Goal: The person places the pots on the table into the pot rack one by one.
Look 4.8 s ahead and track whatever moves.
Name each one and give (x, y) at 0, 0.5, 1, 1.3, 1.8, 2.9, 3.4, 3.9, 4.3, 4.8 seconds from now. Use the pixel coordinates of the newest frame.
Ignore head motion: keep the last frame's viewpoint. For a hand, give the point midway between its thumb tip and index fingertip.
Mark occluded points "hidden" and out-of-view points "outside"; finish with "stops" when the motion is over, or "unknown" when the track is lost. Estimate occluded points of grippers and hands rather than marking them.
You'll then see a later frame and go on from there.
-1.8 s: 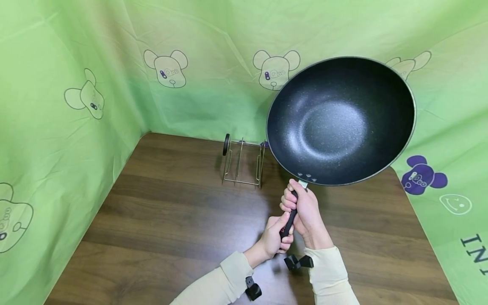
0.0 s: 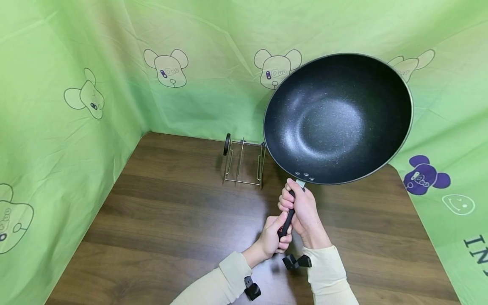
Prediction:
black wok with long handle: (335, 123) (333, 120) (332, 120) (333, 120) (333, 119) (324, 115) stops
left hand: (299, 223) (298, 221) (298, 221) (298, 220) (298, 220) (291, 220) (289, 217) (289, 217) stops
right hand: (302, 186) (300, 184) (300, 184) (300, 184) (300, 184) (292, 184) (291, 182) stops

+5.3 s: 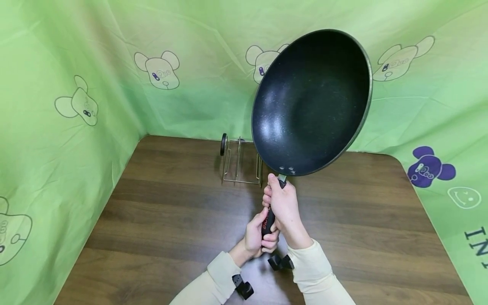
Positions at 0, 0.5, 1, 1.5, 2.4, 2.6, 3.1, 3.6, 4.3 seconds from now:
black wok with long handle: (312, 107) (308, 107) (300, 106) (291, 105) (276, 105) (275, 105) (271, 105) (266, 107) (255, 111)
left hand: (282, 219) (278, 219) (273, 220) (268, 219) (260, 220) (260, 220) (257, 220) stops
right hand: (283, 182) (281, 183) (274, 184) (268, 185) (258, 186) (258, 186) (256, 188) (253, 186) (250, 186)

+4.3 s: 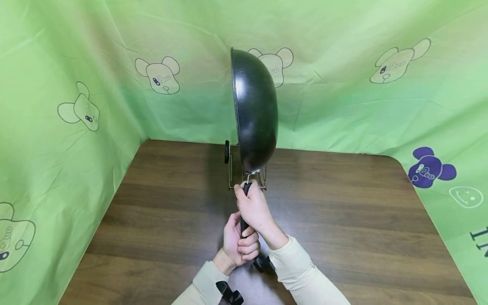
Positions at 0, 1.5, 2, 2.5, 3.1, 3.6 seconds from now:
black wok with long handle: (255, 114) (235, 132) (235, 134) (235, 139) stops
right hand: (251, 188) (245, 198) (248, 201) (249, 207) stops

